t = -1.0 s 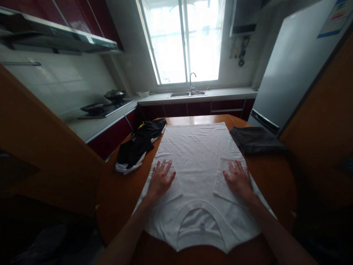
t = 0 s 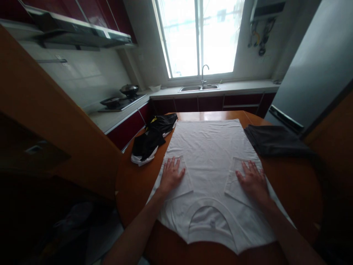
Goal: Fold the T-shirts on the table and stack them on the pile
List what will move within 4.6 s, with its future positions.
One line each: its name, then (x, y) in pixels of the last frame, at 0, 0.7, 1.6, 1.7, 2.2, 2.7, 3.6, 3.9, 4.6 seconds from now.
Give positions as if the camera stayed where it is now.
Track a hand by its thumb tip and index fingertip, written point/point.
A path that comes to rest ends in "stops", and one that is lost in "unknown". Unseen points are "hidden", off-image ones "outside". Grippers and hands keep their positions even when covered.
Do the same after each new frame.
left hand: (183, 169)/(179, 159) (185, 174)/(181, 163) (151, 194)/(155, 186) (153, 192)/(158, 184) (184, 202)/(187, 196) (187, 194)/(189, 194) (174, 187)/(172, 174) (174, 186)/(172, 173) (192, 183)/(193, 172)

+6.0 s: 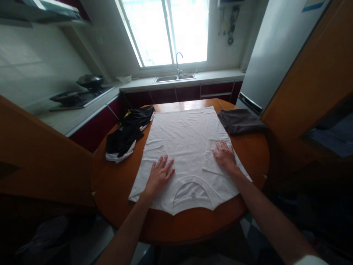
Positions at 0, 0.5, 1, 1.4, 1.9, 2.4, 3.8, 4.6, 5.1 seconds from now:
white T-shirt: (188, 152) (188, 152) (188, 152) (188, 152) (189, 154) (189, 155) (192, 178) (190, 159) (188, 152)
right hand: (214, 150)/(217, 143) (214, 150)/(217, 144) (219, 148)/(218, 143) (223, 189)/(220, 188) (228, 199)/(220, 192) (244, 188)/(232, 184) (268, 215)/(259, 215) (240, 166)/(239, 167) (240, 147)/(241, 147)

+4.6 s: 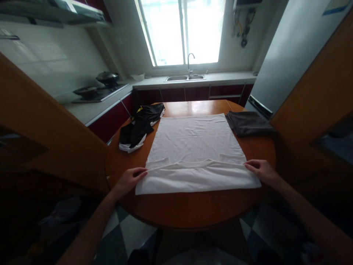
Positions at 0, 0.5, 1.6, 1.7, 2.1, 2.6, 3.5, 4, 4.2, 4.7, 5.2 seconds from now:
white T-shirt: (196, 155) (195, 147) (195, 142) stops
left hand: (150, 172)/(150, 171) (145, 155)/(143, 154) (157, 141)/(155, 141) (158, 141)/(155, 142) (176, 141)/(179, 138) (192, 148)/(190, 139) (195, 152)/(194, 143) unknown
right hand: (245, 166)/(243, 167) (246, 148)/(247, 148) (233, 136)/(233, 137) (231, 137)/(233, 138) (218, 138)/(217, 136) (199, 147)/(202, 139) (200, 147)/(202, 140) (210, 141)/(214, 135) (213, 141)/(218, 136) (213, 142)/(220, 137) (218, 139)/(224, 134)

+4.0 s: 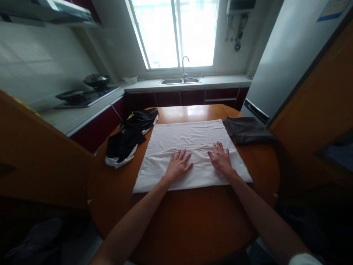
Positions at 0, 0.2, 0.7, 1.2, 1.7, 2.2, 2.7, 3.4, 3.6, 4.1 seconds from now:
right hand: (208, 152)/(212, 145) (212, 152)/(217, 145) (212, 152)/(219, 146) (217, 149)/(223, 143) (215, 150)/(218, 144) (213, 152)/(217, 146) (213, 152)/(217, 146) (215, 151)/(218, 144) (214, 151)/(217, 145) (218, 158)/(215, 149)

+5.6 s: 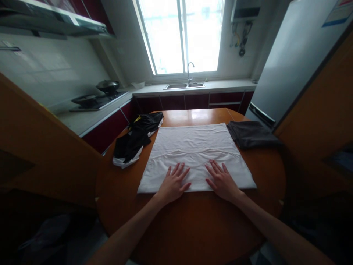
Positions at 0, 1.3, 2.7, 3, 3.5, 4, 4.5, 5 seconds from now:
white T-shirt: (195, 157) (195, 157) (195, 158) (195, 158) (195, 177) (200, 226) (198, 192) (196, 171)
left hand: (190, 183)/(191, 168) (154, 183)/(157, 173) (138, 191)/(143, 190) (137, 192)/(142, 191) (122, 216)/(129, 215) (86, 264)/(97, 257) (106, 186)/(112, 188) (152, 154)/(150, 157)
right hand: (207, 179)/(205, 165) (237, 176)/(234, 167) (257, 187)/(251, 184) (257, 187)/(252, 186) (269, 213)/(266, 217) (324, 263)/(316, 264) (287, 171)/(282, 176) (236, 148)/(237, 152)

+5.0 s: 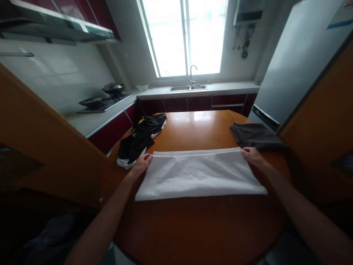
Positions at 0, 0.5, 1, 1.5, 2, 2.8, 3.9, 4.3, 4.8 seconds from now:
left hand: (155, 155)/(153, 159) (158, 152)/(156, 154) (170, 153)/(171, 147) (200, 162)/(199, 153) unknown
right hand: (240, 151)/(241, 155) (238, 147)/(238, 150) (222, 148)/(222, 145) (204, 161)/(205, 152) (219, 154)/(222, 146) (220, 154)/(224, 148) (204, 163)/(205, 153) (207, 160)/(209, 151) (210, 159)/(211, 151)

